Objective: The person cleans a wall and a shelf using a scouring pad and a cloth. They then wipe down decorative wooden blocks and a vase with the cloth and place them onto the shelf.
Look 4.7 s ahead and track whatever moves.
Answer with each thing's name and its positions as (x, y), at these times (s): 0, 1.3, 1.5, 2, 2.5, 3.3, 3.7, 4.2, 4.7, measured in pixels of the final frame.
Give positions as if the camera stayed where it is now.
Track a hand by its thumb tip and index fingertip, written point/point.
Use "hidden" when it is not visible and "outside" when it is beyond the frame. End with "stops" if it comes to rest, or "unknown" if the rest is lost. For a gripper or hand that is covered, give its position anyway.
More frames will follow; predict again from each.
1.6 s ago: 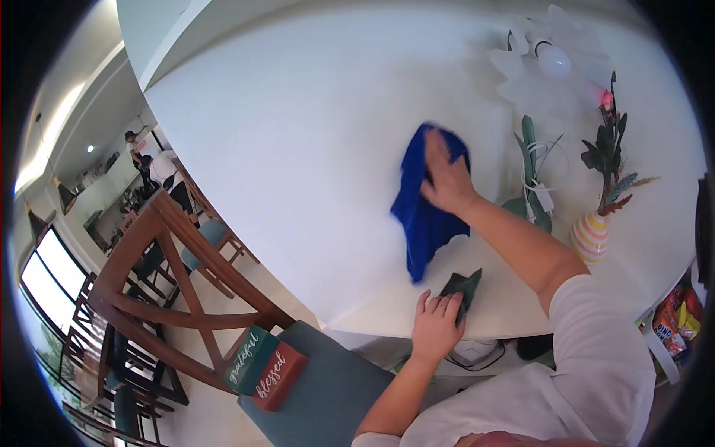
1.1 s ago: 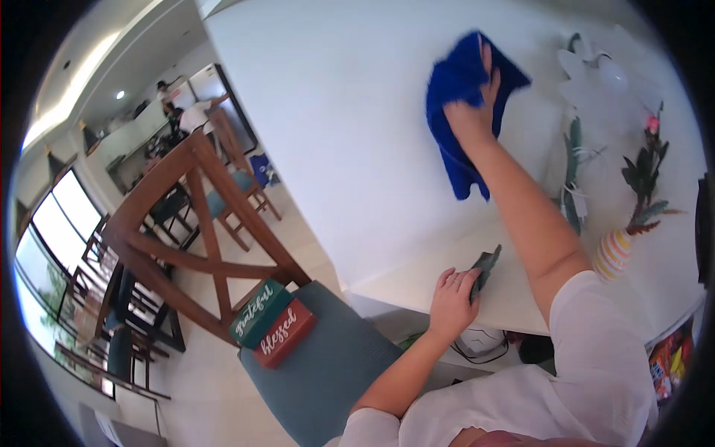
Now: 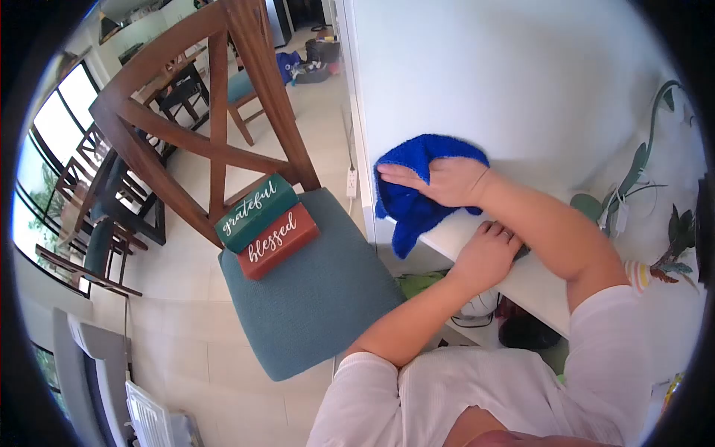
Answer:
blue cloth: (422, 188) (581, 208) (601, 200) (530, 221) (517, 213) (506, 230) (502, 227) (568, 274) (561, 224)
dark green scouring pad: (520, 250) (464, 205) (434, 206) (383, 245) (341, 287) stops
left hand: (508, 258)/(520, 234) (453, 221)/(448, 210) (424, 216)/(422, 204) (366, 241)/(363, 232) (356, 258)/(335, 236) (433, 230)/(426, 214) (480, 216)/(481, 205) (513, 229)/(516, 218) (510, 229)/(510, 218)
right hand: (431, 187)/(393, 175) (604, 170)/(597, 140) (615, 187)/(612, 166) (501, 227)/(501, 203) (507, 215)/(501, 187) (475, 251)/(465, 228) (478, 249)/(473, 221) (571, 255)/(570, 237) (549, 215)/(557, 202)

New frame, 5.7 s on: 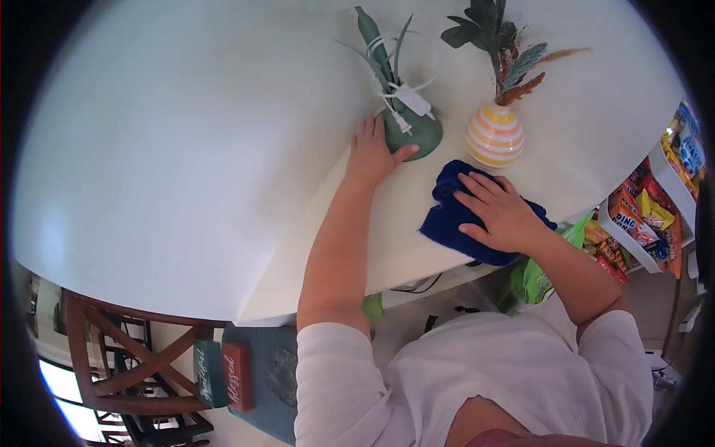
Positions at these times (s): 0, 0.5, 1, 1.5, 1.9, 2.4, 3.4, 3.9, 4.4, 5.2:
blue cloth: (475, 215) (477, 212) (474, 210) (464, 200) (457, 192) (452, 186) (424, 173) (428, 184) (411, 159) (488, 218)
left hand: (414, 149)/(378, 117) (415, 153)/(402, 135) (522, 342)/(552, 331) (395, 138)/(377, 115) (418, 127)/(401, 107) (415, 125)/(397, 113) (393, 105)/(395, 110) (400, 110)/(393, 108) (373, 105)/(377, 97) (399, 123)/(384, 112)

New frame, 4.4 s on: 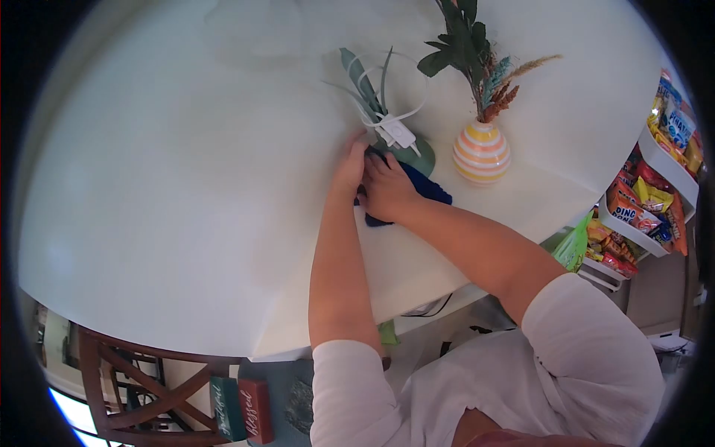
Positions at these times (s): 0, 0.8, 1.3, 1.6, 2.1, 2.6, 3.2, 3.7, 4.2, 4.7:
blue cloth: (407, 188) (486, 237) (551, 199) (551, 199) (529, 214) (521, 193) (563, 193) stops
striped vase with artificial flowers: (481, 153) (481, 153) (481, 153) (487, 154) (484, 145) (478, 154) (489, 157) (491, 159) (497, 162) (511, 159)
left hand: (365, 140)/(368, 131) (391, 154)/(376, 144) (481, 166)/(449, 147) (512, 153)/(470, 114) (508, 150)/(466, 107) (499, 157)/(464, 117) (509, 164)/(480, 122) (504, 174)/(476, 127) (512, 162)/(472, 125) (501, 114)/(489, 101)
right hand: (363, 196)/(361, 167) (481, 262)/(467, 235) (545, 199)/(543, 179) (543, 203)/(539, 181) (501, 217)/(490, 193) (475, 179)/(468, 160) (563, 200)/(556, 185) (565, 196)/(564, 186) (566, 195)/(567, 186) (562, 195)/(561, 185)

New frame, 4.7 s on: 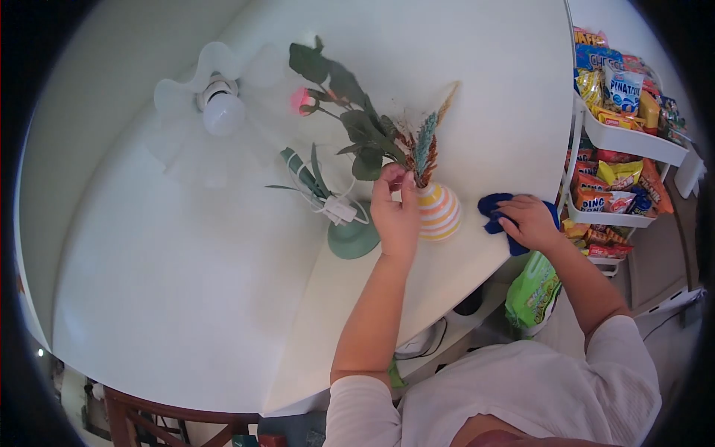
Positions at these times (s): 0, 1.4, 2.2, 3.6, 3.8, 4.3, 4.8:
blue cloth: (509, 219) (501, 233) stops
left hand: (412, 176)/(400, 168) (424, 176)/(381, 163) (404, 162)/(402, 160) (405, 155)/(398, 156) (403, 151)/(401, 153) (385, 181)/(385, 175) (383, 186)/(383, 181)
right hand: (503, 222)/(502, 212) (446, 238)/(454, 186) stops

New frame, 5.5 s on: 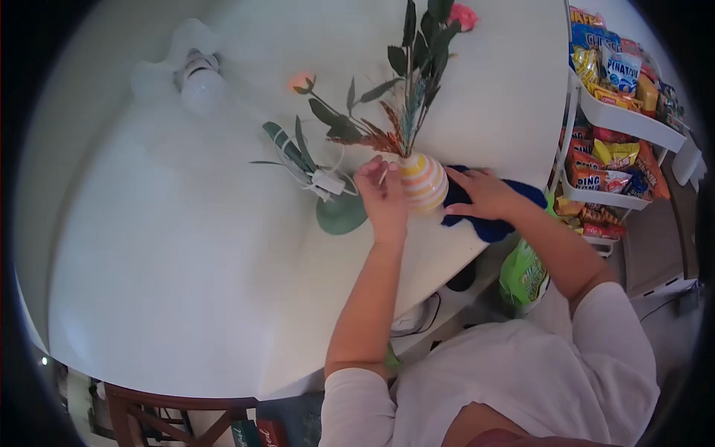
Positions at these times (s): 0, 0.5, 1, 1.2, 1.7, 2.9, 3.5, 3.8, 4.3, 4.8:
blue cloth: (494, 207) (457, 258) (508, 215) (479, 262) (498, 137) (540, 126) (541, 29) (526, 96) (519, 128) (534, 138)
left hand: (394, 169)/(380, 163) (435, 208)/(390, 170) (403, 244)/(381, 211) (429, 265)/(421, 234) (474, 276)/(472, 248) (476, 281)/(474, 255) unknown
right hand: (451, 213)/(450, 171) (454, 288)/(450, 268) (508, 206)/(503, 188) (482, 253)/(478, 238) (492, 144)/(469, 128) (541, 129)/(515, 119) unknown

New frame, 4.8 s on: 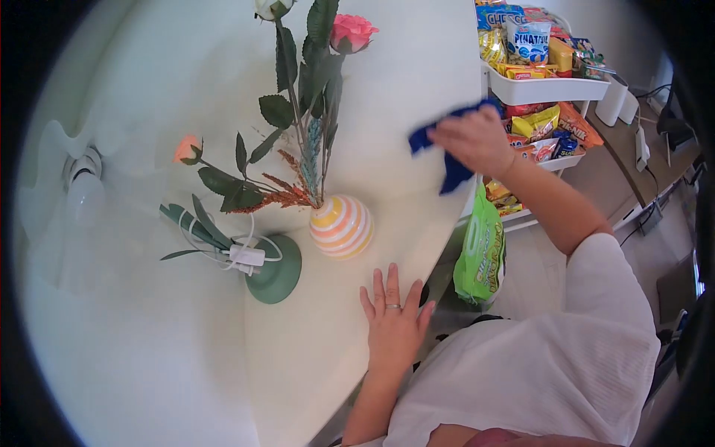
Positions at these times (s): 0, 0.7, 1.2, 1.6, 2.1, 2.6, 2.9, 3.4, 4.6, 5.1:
blue cloth: (452, 143) (453, 170) (415, 181) (491, 194) (511, 283) (473, 321) (473, 347) (484, 344) (453, 398) (362, 347)
left hand: (431, 306)/(418, 285) (432, 308)/(420, 285) (431, 306)/(417, 284) (430, 305)/(415, 282) (429, 300)/(413, 274) (445, 364)/(437, 348) outside outside outside outside
right hand: (453, 144)/(435, 133) (462, 183)/(443, 174) (414, 208)/(396, 204) (493, 191)/(485, 185) (502, 266)/(507, 271) (469, 311)/(466, 318) (470, 331)/(468, 336) (482, 325)/(479, 329) (461, 393)/(441, 368) (352, 336)/(332, 321)

